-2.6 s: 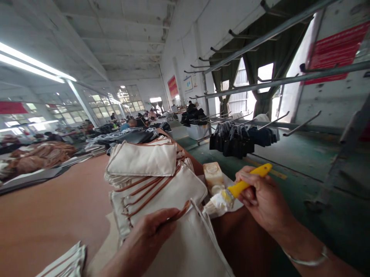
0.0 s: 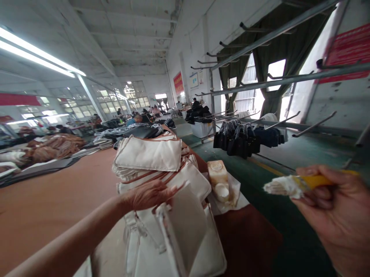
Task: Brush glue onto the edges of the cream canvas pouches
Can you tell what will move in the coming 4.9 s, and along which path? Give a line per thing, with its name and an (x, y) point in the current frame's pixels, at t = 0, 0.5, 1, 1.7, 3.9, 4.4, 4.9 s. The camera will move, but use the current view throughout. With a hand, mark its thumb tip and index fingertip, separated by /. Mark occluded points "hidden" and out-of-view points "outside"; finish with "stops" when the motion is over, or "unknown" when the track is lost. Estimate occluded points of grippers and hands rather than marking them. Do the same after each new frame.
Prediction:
yellow-handled glue brush: (305, 183) (226, 197) (199, 191) (210, 186) hidden hidden (234, 216)
cream canvas pouch with brown trim: (179, 229) (170, 239) (175, 240) (184, 243) outside outside (89, 221)
cream canvas pouch with brown trim: (191, 182) (191, 182) (191, 182) (191, 182) (191, 182) (191, 182) (167, 199)
left hand: (176, 190)/(171, 211) (169, 210)/(165, 214) (183, 219)/(183, 222) (190, 227)/(186, 233) outside unknown
right hand: (318, 173)/(317, 176) (228, 186)/(232, 194) (200, 179)/(203, 185) (212, 174)/(213, 181) unknown

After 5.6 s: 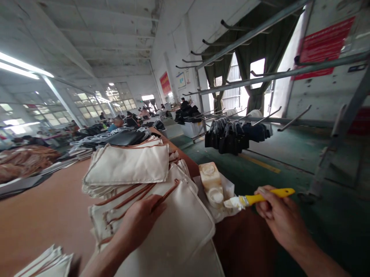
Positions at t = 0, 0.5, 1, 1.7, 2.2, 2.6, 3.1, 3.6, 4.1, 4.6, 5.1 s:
yellow-handled glue brush: (256, 199) (251, 212) (253, 213) (223, 190) (229, 199) (213, 203) (202, 208) (198, 218) (217, 219) (269, 185) (225, 206)
cream canvas pouch with brown trim: (169, 235) (164, 255) (159, 271) (169, 253) (164, 271) outside outside outside outside outside outside
left hand: (165, 205)/(162, 209) (156, 224)/(159, 222) (138, 262)/(147, 255) (158, 221)/(155, 229) (159, 229)/(161, 233) (167, 240)/(169, 239) (172, 252)/(176, 250) (182, 270)/outside (183, 269)/outside (135, 263)/outside (171, 226)/(169, 226)
right hand: (259, 191)/(258, 198) (255, 201)/(255, 208) (256, 200)/(256, 209) (221, 189)/(220, 191) (230, 205)/(227, 205) (214, 194)/(215, 198) (197, 199)/(201, 205) (198, 201)/(203, 207) (214, 200)/(218, 207) (270, 171)/(273, 180) (228, 194)/(233, 202)

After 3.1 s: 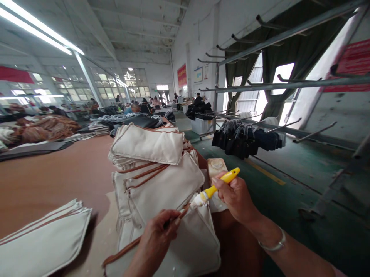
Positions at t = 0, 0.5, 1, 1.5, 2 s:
yellow-handled glue brush: (214, 189) (210, 194) (229, 196) (282, 178) (233, 192)
cream canvas pouch with brown trim: (179, 248) (177, 258) (177, 261) (158, 259) (165, 241)
left hand: (182, 219)/(183, 220) (192, 231)/(188, 240) (194, 229)/(191, 238) (166, 209)/(160, 238) (179, 202)/(176, 201)
right hand: (211, 179)/(212, 186) (212, 181)/(214, 188) (230, 180)/(231, 188) (286, 166)/(287, 174) (238, 182)/(241, 190)

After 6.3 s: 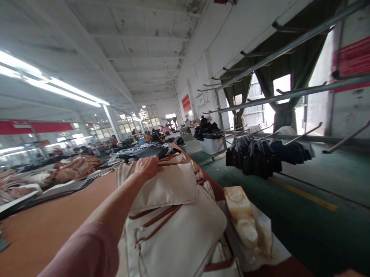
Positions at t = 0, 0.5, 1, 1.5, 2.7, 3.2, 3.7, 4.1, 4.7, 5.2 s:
yellow-handled glue brush: hidden hidden hidden outside (270, 249) (249, 235) (241, 245) (245, 256) (352, 210) (280, 241)
bunch of cream canvas pouches: (163, 186) (155, 202) outside outside stops
left hand: (164, 167)/(156, 165) (155, 167)/(137, 164) outside/(189, 260) (207, 272)/(207, 271) (214, 264)/(214, 272) (218, 273)/outside outside outside outside (164, 271)/outside

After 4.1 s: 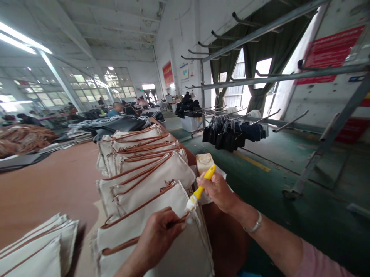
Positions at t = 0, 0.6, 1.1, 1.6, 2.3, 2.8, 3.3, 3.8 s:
yellow-handled glue brush: (200, 191) (268, 155) (225, 181) (210, 188) (216, 175) (219, 189) (203, 190) (210, 181)
cream canvas pouch with brown trim: (162, 252) (201, 234) (155, 242) (164, 243) (168, 229) (168, 231) (165, 240) (162, 248)
left hand: (186, 223)/(181, 234) (162, 191)/(166, 189) (137, 212)/(136, 220) (157, 214)/(153, 222) (169, 205)/(164, 213) (176, 204)/(178, 211) (178, 213)/(181, 218) (183, 223)/(184, 234)
right hand: (200, 179)/(203, 185) (272, 149)/(274, 155) (230, 172)/(233, 182) (213, 177)/(215, 184) (214, 174)/(214, 177) (217, 189)/(214, 190) (204, 179)/(206, 184) (210, 174)/(211, 180)

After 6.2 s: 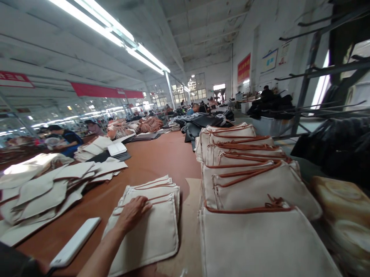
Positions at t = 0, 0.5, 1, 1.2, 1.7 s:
cream canvas pouch with brown trim: (143, 235) (143, 214) (178, 187) stops
cream canvas pouch with brown trim: (263, 246) (263, 246) (263, 246) (285, 233) (298, 246)
left hand: (150, 204)/(148, 201) (151, 193)/(145, 194) unknown

